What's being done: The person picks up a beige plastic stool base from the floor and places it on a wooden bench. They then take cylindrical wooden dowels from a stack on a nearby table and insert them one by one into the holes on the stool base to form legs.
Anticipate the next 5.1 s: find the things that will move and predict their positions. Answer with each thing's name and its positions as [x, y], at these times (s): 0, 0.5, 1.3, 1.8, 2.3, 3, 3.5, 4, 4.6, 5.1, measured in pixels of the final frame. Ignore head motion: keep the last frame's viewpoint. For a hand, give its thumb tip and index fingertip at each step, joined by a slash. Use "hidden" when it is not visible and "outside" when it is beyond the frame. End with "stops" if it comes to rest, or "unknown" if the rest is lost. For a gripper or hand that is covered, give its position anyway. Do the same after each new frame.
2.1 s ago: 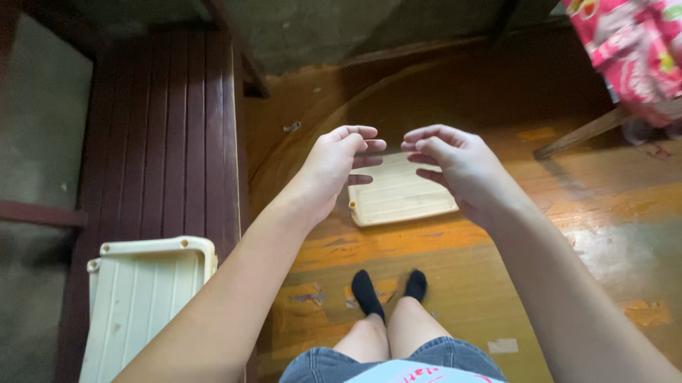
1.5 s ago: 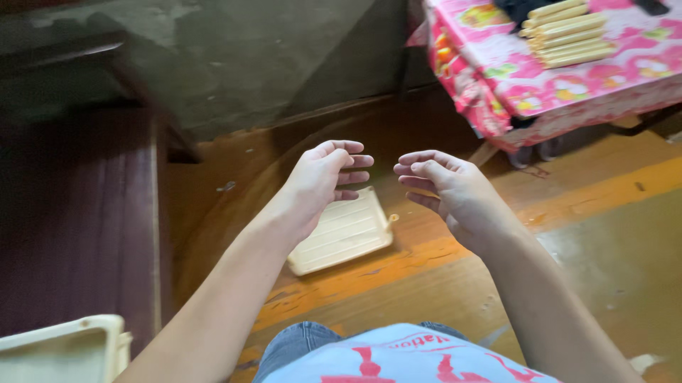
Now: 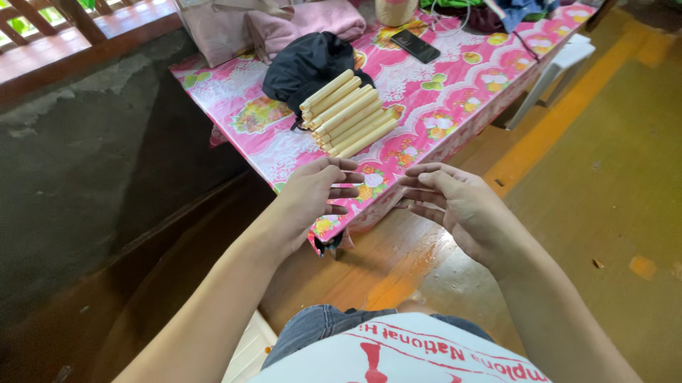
beige cylindrical dowel: [347, 112] [347, 112] [347, 112] [347, 112] [372, 126] [371, 124] [372, 114] [355, 122] [304, 183] [260, 246]
left hand: [339, 170]/[357, 169] [367, 124]/[377, 123] [367, 122]/[369, 123] [355, 136]/[352, 144] [347, 146]/[338, 150] [346, 138]/[334, 148] [351, 122]/[335, 123] [331, 134]/[310, 138] [268, 226]/[252, 224] [220, 313]/[204, 305]
right hand: [429, 176]/[411, 175] [442, 110]/[426, 114] [426, 87]/[417, 95] [411, 105]/[404, 107] [407, 113]/[398, 113] [404, 111]/[394, 111] [404, 102]/[400, 108] [393, 108]/[390, 111] [341, 145]/[345, 151] [296, 196]/[299, 199]

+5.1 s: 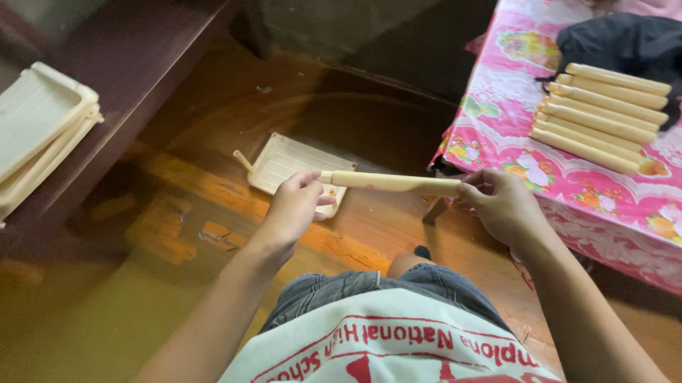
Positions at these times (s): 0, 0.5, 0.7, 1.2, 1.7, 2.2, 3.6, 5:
beige plastic stool base: [300, 176] [300, 176] [300, 176] [300, 176] [300, 176] [300, 176] [300, 176] [279, 172]
beige cylindrical dowel: [390, 183] [338, 156] [320, 140] [282, 99] [288, 92] [295, 106] [312, 155] [322, 156]
left hand: [317, 186]/[320, 171] [280, 172]/[281, 165] [268, 163]/[269, 155] [241, 121]/[251, 121] [256, 100]/[266, 103] [276, 117]/[279, 122] [320, 188]/[327, 185] [327, 178]/[335, 168]
right hand: [460, 186]/[459, 191] [403, 157]/[406, 163] [384, 145]/[390, 148] [346, 104]/[353, 114] [349, 120]/[351, 124] [339, 119]/[344, 128] [327, 154]/[332, 155] [335, 155]/[339, 155]

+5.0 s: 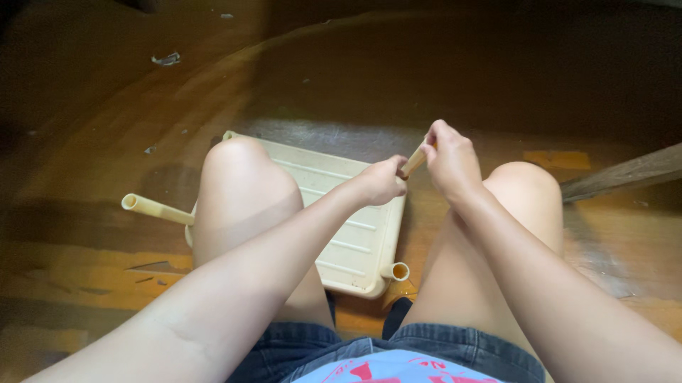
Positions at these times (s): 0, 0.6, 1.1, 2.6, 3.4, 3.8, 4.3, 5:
left hand: [403, 191]/[404, 166] [401, 172]/[408, 145] [401, 168]/[407, 140] [401, 156]/[400, 131] [401, 157]/[402, 133] [401, 156]/[401, 133] [411, 154]/[405, 132] [397, 194]/[398, 175]
right hand: [423, 145]/[432, 142] [418, 150]/[414, 135] [409, 148]/[424, 137] [406, 134]/[428, 140] [403, 141]/[425, 146] [405, 144]/[424, 140] [404, 144]/[423, 146] [411, 138]/[433, 144]

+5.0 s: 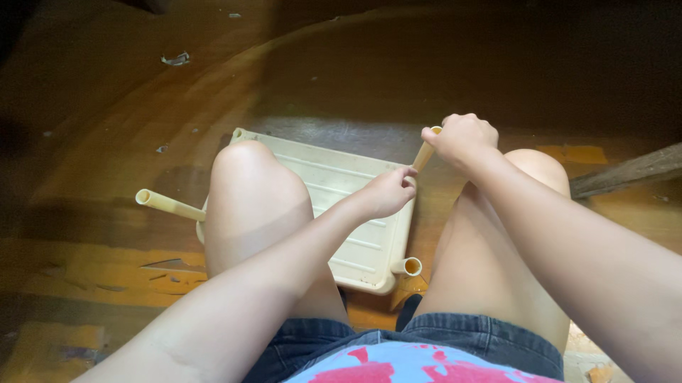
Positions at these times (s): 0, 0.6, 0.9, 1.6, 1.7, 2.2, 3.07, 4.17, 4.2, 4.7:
beige plastic stool base: [311, 209] [311, 209] [311, 209] [301, 165] [303, 163] [311, 160] [320, 162] [323, 165] [322, 165] [307, 176]
beige cylindrical dowel: [425, 153] [423, 159] [424, 151] [391, 76] [394, 75] [398, 72] [415, 78] [417, 86] [417, 87] [410, 89]
left hand: [410, 192]/[412, 172] [417, 178]/[422, 148] [409, 226]/[397, 232] [408, 150]/[412, 171] [403, 151]/[413, 171] [408, 171]/[419, 177] [415, 176]/[424, 168] [408, 178]/[418, 167] [407, 177]/[416, 167] [373, 155]/[388, 148]
right hand: [426, 134]/[449, 140] [421, 137]/[444, 144] [426, 130]/[443, 146] [425, 149]/[413, 136] [416, 169]/[407, 148] [412, 164]/[421, 157] [423, 166]/[442, 160] [418, 166]/[439, 174] [418, 167]/[440, 175] [430, 146]/[425, 147]

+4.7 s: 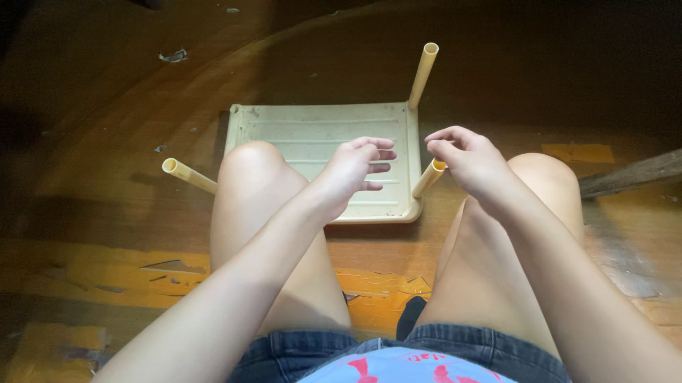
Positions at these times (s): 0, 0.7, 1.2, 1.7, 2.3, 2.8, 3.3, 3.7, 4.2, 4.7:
left hand: [374, 153]/[390, 147] [365, 52]/[389, 51] outside unknown
right hand: [434, 145]/[428, 146] [440, 59]/[424, 68] unknown

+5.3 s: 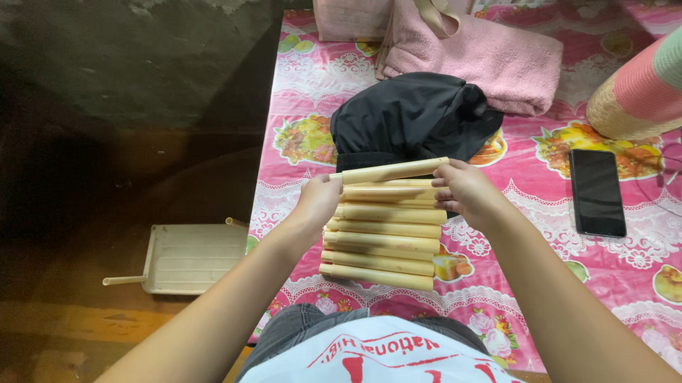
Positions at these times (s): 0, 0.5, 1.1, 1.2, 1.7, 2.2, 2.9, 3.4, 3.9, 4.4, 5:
beige cylindrical dowel: [390, 170] [385, 174] [312, 183] [298, 188] [216, 221] [77, 293] outside outside outside outside outside
left hand: [339, 184]/[347, 185] [314, 182]/[325, 173] [203, 228]/[216, 199] [181, 240]/[193, 210] [48, 320]/[87, 279] outside outside outside outside outside outside
right hand: [437, 171]/[431, 170] [465, 184]/[451, 181] [395, 211]/[381, 198] [378, 218]/[366, 205] [268, 249]/[270, 232] [59, 318]/[83, 298] outside outside outside outside outside

